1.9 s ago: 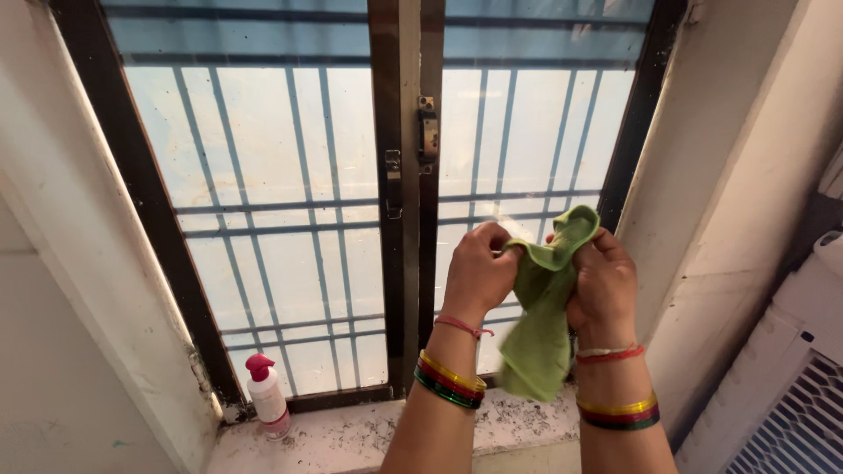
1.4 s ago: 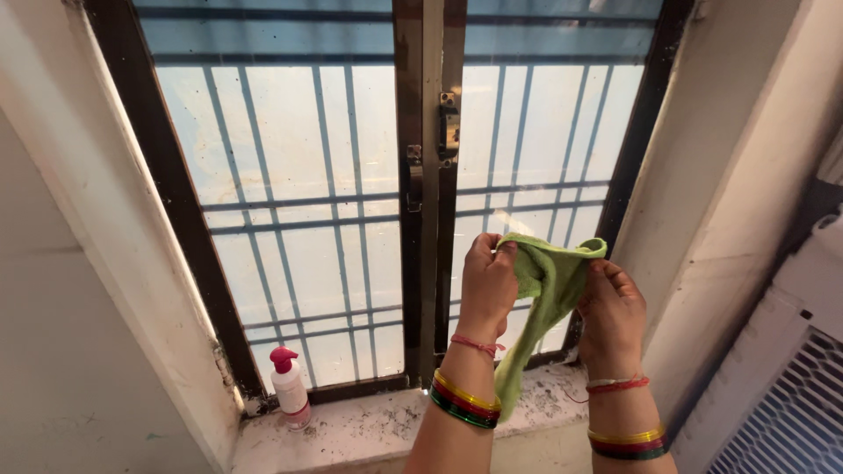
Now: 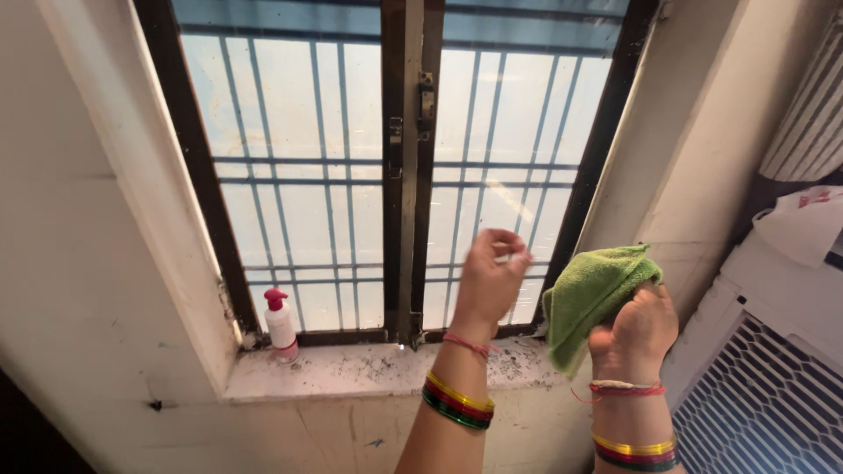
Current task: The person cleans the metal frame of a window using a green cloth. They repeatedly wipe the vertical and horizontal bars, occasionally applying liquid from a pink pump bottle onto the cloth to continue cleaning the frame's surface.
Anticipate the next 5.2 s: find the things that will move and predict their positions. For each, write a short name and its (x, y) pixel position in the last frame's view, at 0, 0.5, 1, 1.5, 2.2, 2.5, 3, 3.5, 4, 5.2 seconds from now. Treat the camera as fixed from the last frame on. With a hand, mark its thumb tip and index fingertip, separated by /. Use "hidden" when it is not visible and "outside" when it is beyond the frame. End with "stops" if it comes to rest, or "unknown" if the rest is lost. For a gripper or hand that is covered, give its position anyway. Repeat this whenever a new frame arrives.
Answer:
green cloth: (590, 292) (562, 282) (515, 236) (471, 61) (456, 91) (436, 153) (451, 26) (422, 63) (445, 126) (435, 138)
left hand: (530, 257)/(520, 241) (548, 281)/(538, 265) (501, 243)/(505, 220) (429, 103)/(420, 43) (415, 98)/(415, 52) (421, 97)/(415, 53) (419, 103)/(420, 60) (409, 101)/(412, 68) stops
right hand: (639, 273)/(628, 255) (596, 261)/(581, 244) (520, 233)/(519, 220) (485, 33)/(495, 21) (439, 107)/(443, 72) (424, 178)/(436, 143) (460, 19)/outside (421, 92)/(415, 63) (460, 133)/(444, 123) (434, 93)/(430, 84)

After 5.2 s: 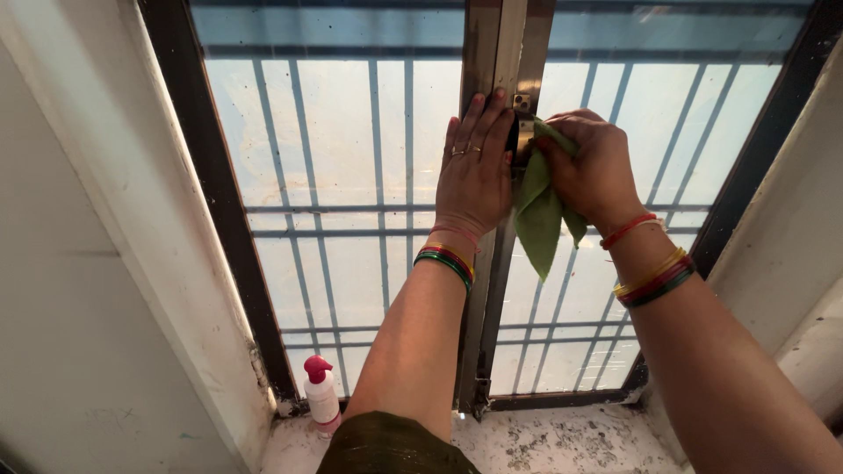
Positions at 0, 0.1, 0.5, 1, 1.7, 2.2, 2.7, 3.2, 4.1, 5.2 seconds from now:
right hand: (543, 143)/(537, 131) (535, 144)/(537, 134) (537, 143)/(533, 138) (538, 142)/(532, 144) (536, 147)/(530, 145) stops

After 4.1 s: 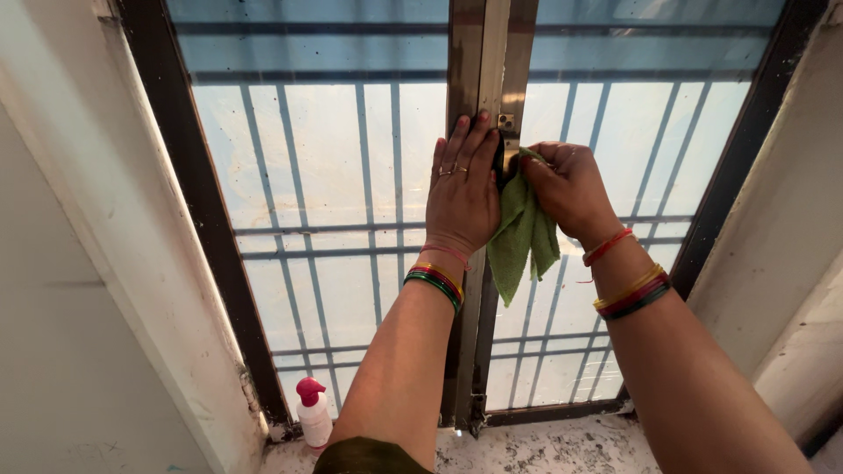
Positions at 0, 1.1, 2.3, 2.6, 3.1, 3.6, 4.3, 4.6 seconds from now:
green cloth: (520, 224) (522, 227) (506, 223) (506, 204) (507, 218) (512, 206) (511, 214) (506, 231)
left hand: (488, 171)/(494, 132) (489, 174)/(495, 134) (492, 176)/(499, 142) (495, 177)/(496, 143) (492, 178)/(496, 142) (494, 178)/(495, 142) (490, 179)/(496, 145) (494, 183)/(498, 149)
right hand: (523, 157)/(511, 165) (524, 168)/(511, 167) (518, 179)/(525, 175) (517, 140)/(529, 143) (516, 171)/(530, 175) (517, 151)/(535, 154) (523, 156)/(535, 161) (516, 180)/(530, 184)

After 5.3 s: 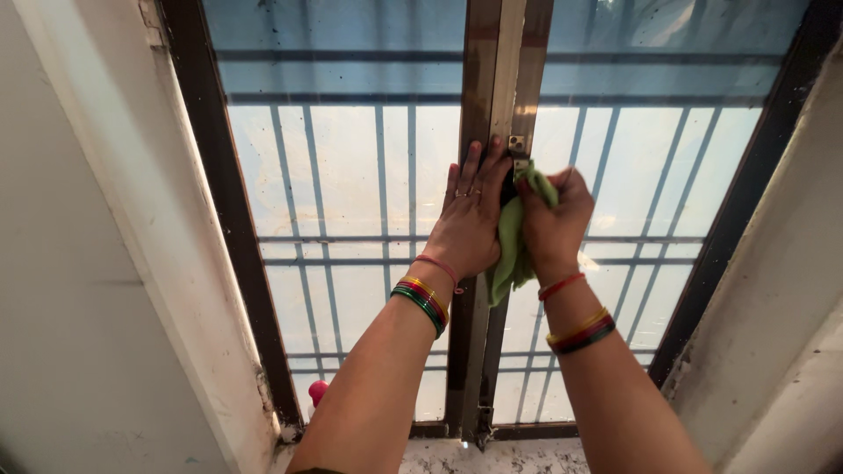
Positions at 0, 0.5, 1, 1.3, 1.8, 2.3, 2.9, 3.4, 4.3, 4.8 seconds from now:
green cloth: (514, 232) (519, 214) (505, 245) (514, 210) (510, 220) (513, 275) (601, 279) (567, 253) (523, 246) (533, 183)
left hand: (493, 218)/(505, 158) (505, 211)/(499, 149) (490, 214)/(487, 143) (512, 214)/(483, 144) (501, 215)/(484, 145) (492, 217)/(499, 142) (597, 312)/(578, 278) (528, 250)/(527, 229) (492, 209)/(492, 151) (482, 216)/(490, 152)
right hand: (523, 179)/(539, 188) (514, 147)/(530, 149) (512, 190)/(528, 196) (513, 142)/(531, 146) (516, 158)/(535, 170) (525, 230)/(539, 227) (614, 219)/(597, 226) (577, 225)/(586, 200) (526, 247)/(528, 223) (536, 191)/(534, 161)

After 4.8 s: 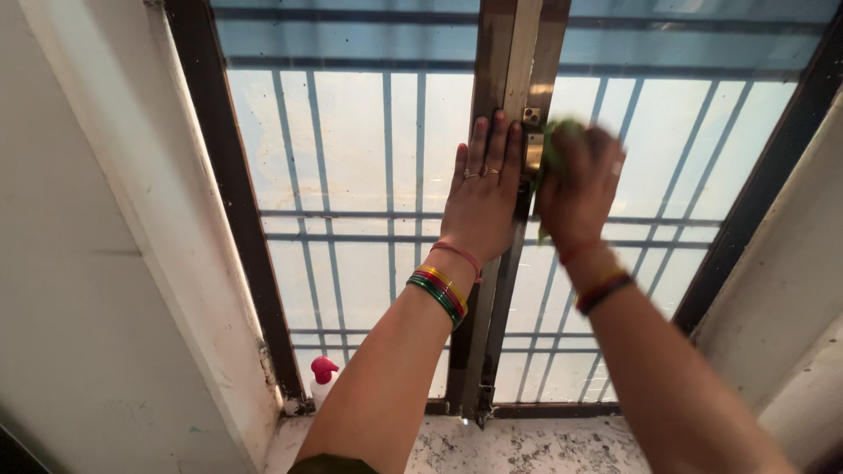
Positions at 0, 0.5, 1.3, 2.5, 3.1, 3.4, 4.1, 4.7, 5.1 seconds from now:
green cloth: (556, 158) (568, 133) (541, 207) (531, 235) (581, 152) (561, 219) (535, 196) (738, 160) (588, 203)
left hand: (500, 192)/(512, 124) (509, 193)/(511, 127) (504, 196)/(517, 121) (505, 195)/(511, 121) (525, 187)/(521, 119) (497, 197)/(509, 127) (526, 207)/(514, 129) (567, 142)/(594, 89) (566, 141)/(586, 98)
right hand: (559, 167)/(559, 134) (568, 124)/(575, 98) (538, 235)/(527, 211) (526, 257)/(534, 219) (563, 182)/(591, 137) (561, 247)/(550, 222) (546, 219)/(550, 172) (716, 174)/(766, 147) (589, 226)/(554, 212)

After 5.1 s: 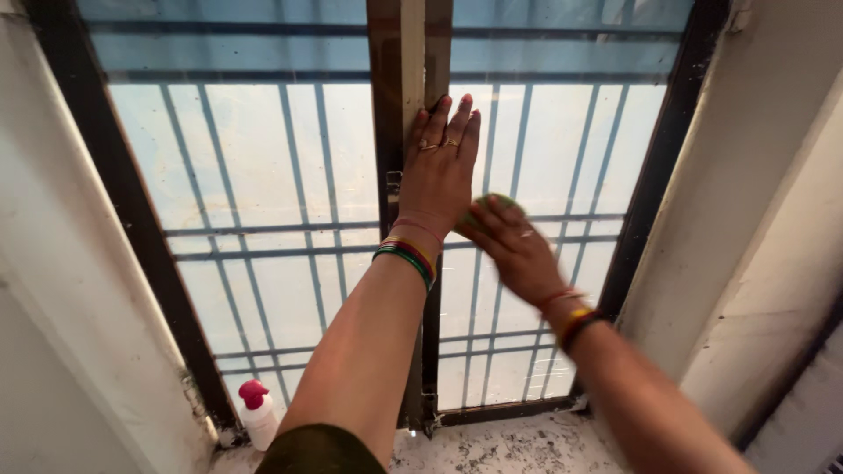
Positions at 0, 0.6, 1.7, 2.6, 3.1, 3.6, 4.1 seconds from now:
green cloth: (490, 211) (526, 165) (503, 235) (533, 159) (564, 184) (615, 81) (635, 168)
left hand: (460, 152)/(473, 111) (466, 149)/(472, 111) (503, 168)/(477, 128) (498, 164)/(472, 129) (495, 162)/(466, 130) (569, 176)/(578, 100) (594, 195)/(576, 106)
right hand: (494, 233)/(459, 221) (506, 196)/(534, 154) (444, 205)/(468, 168) (504, 166)/(480, 139) (549, 210)/(580, 170) (604, 95)/(599, 57) (622, 191)/(640, 148)

